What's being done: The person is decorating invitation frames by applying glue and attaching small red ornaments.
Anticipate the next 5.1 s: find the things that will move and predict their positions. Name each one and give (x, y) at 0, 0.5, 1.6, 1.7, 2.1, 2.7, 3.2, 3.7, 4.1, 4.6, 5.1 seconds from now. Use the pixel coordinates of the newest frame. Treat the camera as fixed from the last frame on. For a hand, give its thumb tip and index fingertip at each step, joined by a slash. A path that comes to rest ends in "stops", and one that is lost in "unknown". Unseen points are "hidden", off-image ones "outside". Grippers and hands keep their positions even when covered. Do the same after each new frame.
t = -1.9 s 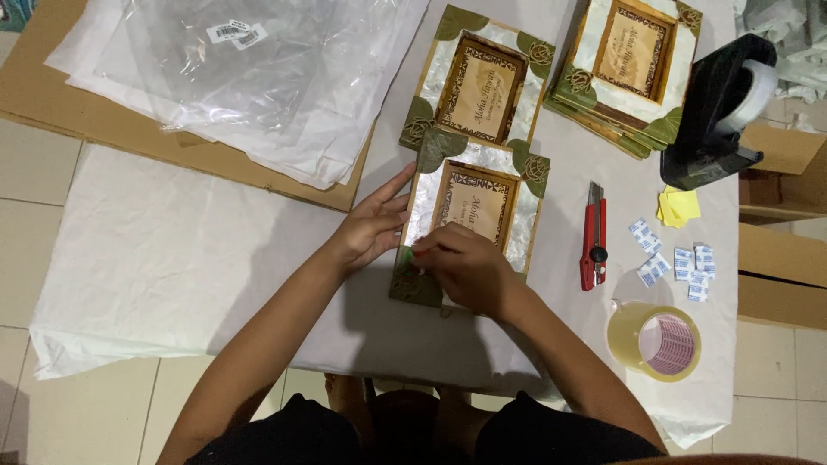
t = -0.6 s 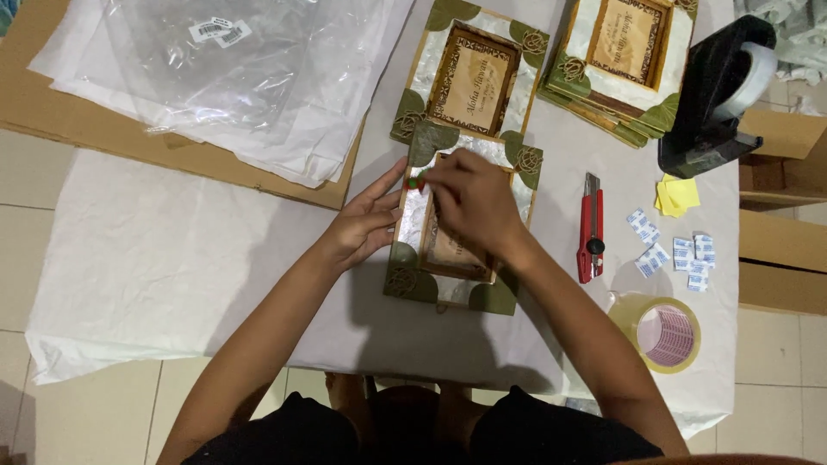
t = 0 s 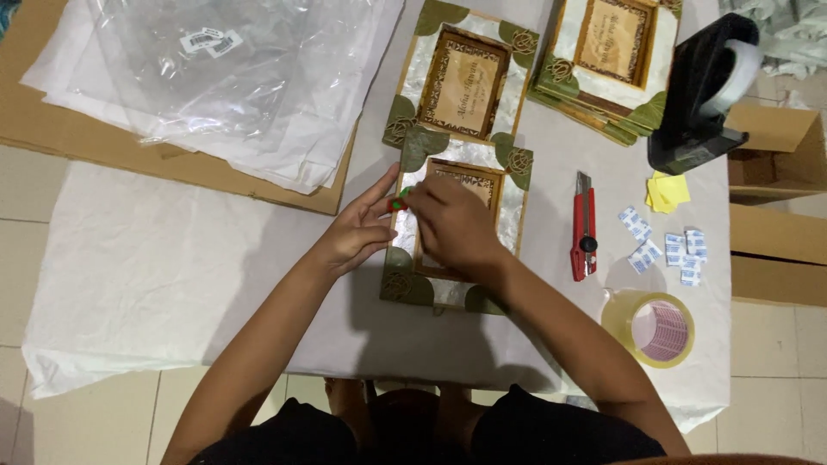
red, green and white patterned cloth: (401, 201) (396, 249) (404, 209) (406, 212) (401, 248) (430, 160) (462, 151) (435, 145) (477, 154) (405, 140) (457, 152)
left hand: (394, 237)/(392, 171) (392, 220)/(395, 171) (396, 217)/(393, 171) (397, 219)/(394, 169) (388, 211)/(393, 172) (396, 216)/(392, 168) stops
right hand: (413, 207)/(405, 204) (404, 254)/(399, 254) (400, 228)/(395, 208) (401, 231)/(393, 217) (407, 257)/(396, 256) (442, 156)/(426, 153) (473, 157)/(466, 131) (435, 160)/(430, 150) (480, 159)/(474, 149) (411, 149)/(401, 143) (467, 157)/(460, 152)

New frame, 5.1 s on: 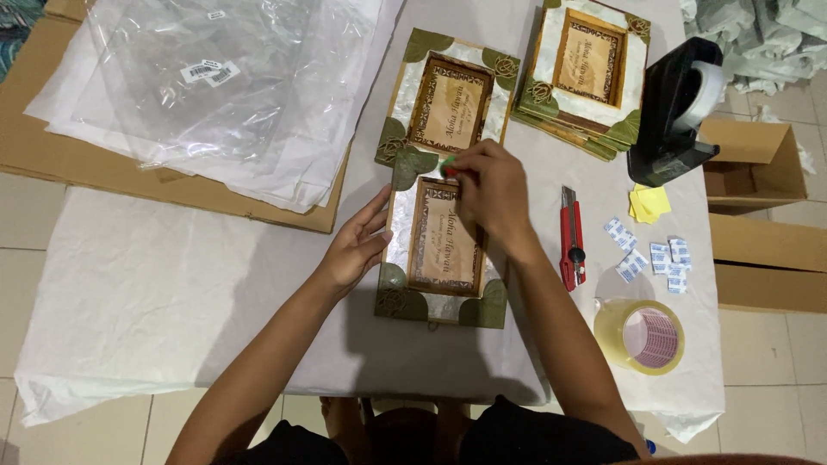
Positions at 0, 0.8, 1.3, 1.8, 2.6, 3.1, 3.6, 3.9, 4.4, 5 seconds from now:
red, green and white patterned cloth: (450, 169) (443, 168) (477, 170) (441, 165) (442, 172) (459, 178) (493, 185) (504, 172) (447, 160) (455, 165)
right hand: (459, 174)/(452, 170) (453, 170)/(443, 162) (488, 176)/(474, 168) (455, 172)/(436, 171) (462, 172)/(446, 167) (474, 191)/(460, 178) (504, 183)/(490, 175) (503, 152)/(499, 143) (458, 168)/(448, 165) (471, 177)/(460, 172)

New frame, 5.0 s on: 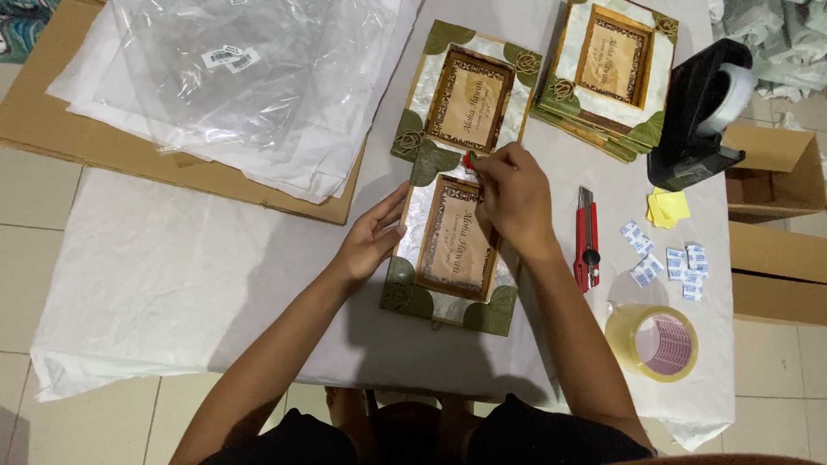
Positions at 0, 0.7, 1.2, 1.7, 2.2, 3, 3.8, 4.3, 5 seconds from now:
red, green and white patterned cloth: (472, 161) (474, 174) (477, 177) (488, 173) (511, 167) (536, 202) (537, 212) (536, 214) (533, 207)
right hand: (487, 173)/(476, 169) (480, 189)/(477, 181) (486, 193)/(480, 185) (494, 190)/(490, 183) (520, 180)/(513, 173) (536, 200)/(531, 192) (534, 210)/(531, 201) (529, 210)/(528, 197) (529, 214)/(525, 195)

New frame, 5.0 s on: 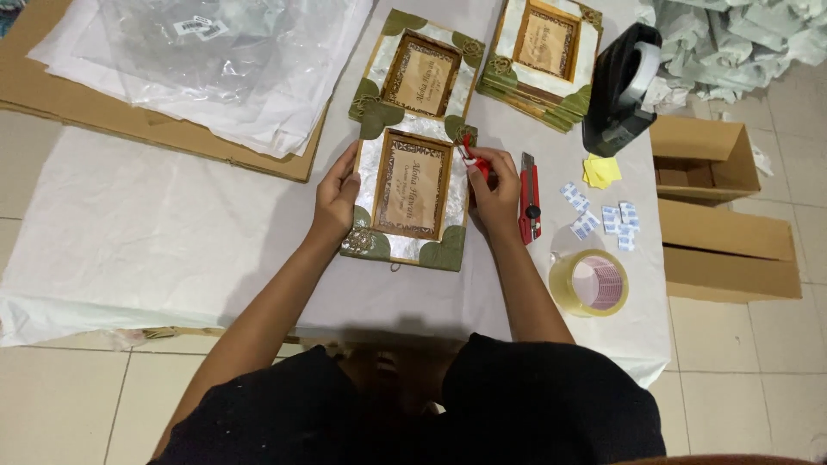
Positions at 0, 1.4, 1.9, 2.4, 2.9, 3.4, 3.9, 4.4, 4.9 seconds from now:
white shell photo frame with green corners: (411, 185) (415, 174) (417, 171) (414, 174) (418, 172) (411, 184) (411, 172) (412, 166) (412, 165)
red, green and white patterned cloth: (477, 160) (470, 173) (484, 125) (461, 182) (482, 130) (464, 187) (467, 189) (475, 187) (457, 207)
left hand: (357, 178)/(355, 142) (354, 148)/(354, 152) (356, 147)/(368, 138) (353, 149)/(356, 147) (359, 147)/(376, 134) (351, 168)/(354, 160) (357, 151)/(356, 144) (355, 146)/(358, 133) (355, 144)/(360, 131)
right hand: (473, 167)/(469, 150) (476, 186)/(463, 168) (487, 146)/(474, 121) (469, 194)/(454, 182) (486, 154)/(475, 133) (466, 204)/(455, 189) (474, 207)/(461, 193) (478, 202)/(466, 190) (470, 223)/(452, 215)

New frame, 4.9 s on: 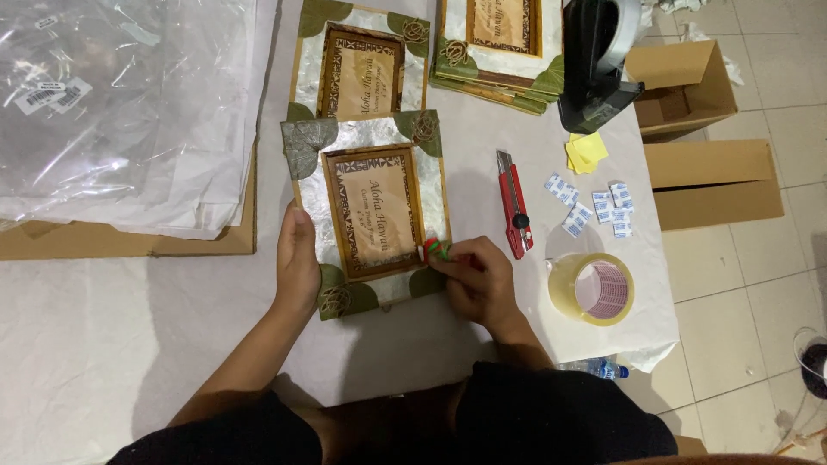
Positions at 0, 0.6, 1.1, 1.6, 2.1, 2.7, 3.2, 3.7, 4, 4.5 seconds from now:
red, green and white patterned cloth: (435, 251) (479, 231) (461, 252) (422, 262) (441, 246) (436, 236) (428, 187) (434, 244) (429, 186) (433, 202)
left hand: (297, 212)/(300, 183) (302, 221)/(314, 195) (300, 222)/(315, 195) (299, 218)/(313, 189) (298, 222)/(314, 198) (301, 216)/(323, 197) stops
right hand: (453, 265)/(431, 262) (484, 231)/(481, 219) (457, 244)/(462, 248) (429, 274)/(421, 265) (442, 260)/(436, 250) (441, 245)/(431, 236) (445, 200)/(420, 189) (444, 260)/(421, 251) (445, 198)/(418, 192) (445, 216)/(425, 208)

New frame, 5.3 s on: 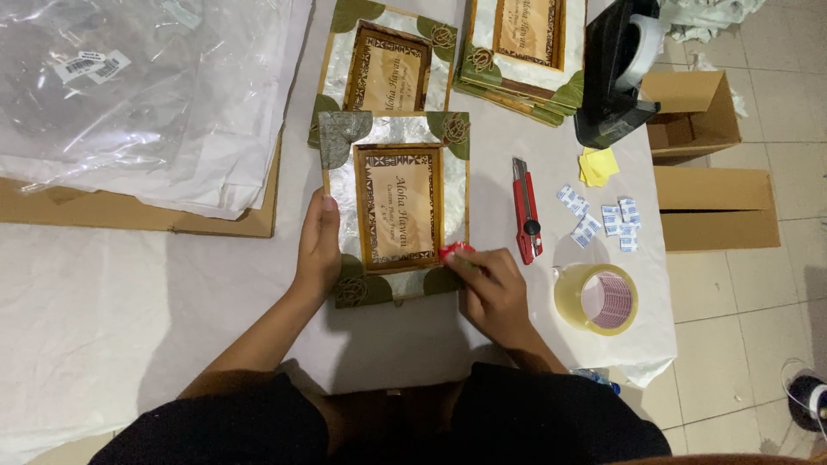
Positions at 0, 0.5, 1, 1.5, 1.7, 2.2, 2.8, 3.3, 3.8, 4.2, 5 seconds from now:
red, green and white patterned cloth: (455, 253) (467, 169) (448, 246) (431, 279) (411, 276) (409, 279) (408, 279) (384, 275) (432, 261) (404, 257) (430, 265)
left hand: (325, 199)/(348, 187) (329, 203)/(356, 197) (327, 204)/(353, 196) (326, 207)/(352, 199) (324, 204)/(352, 201) (325, 206)/(353, 194) (327, 209)/(352, 195) (325, 203)/(349, 178) (316, 209)/(335, 184) stops
right hand: (468, 265)/(446, 260) (477, 176)/(454, 168) (464, 260)/(446, 254) (447, 295)/(420, 294) (415, 295)/(399, 290) (410, 303)/(400, 296) (415, 319)/(394, 301) (387, 322)/(368, 307) (438, 320)/(420, 294) (404, 320)/(388, 294) (438, 319)/(417, 289)

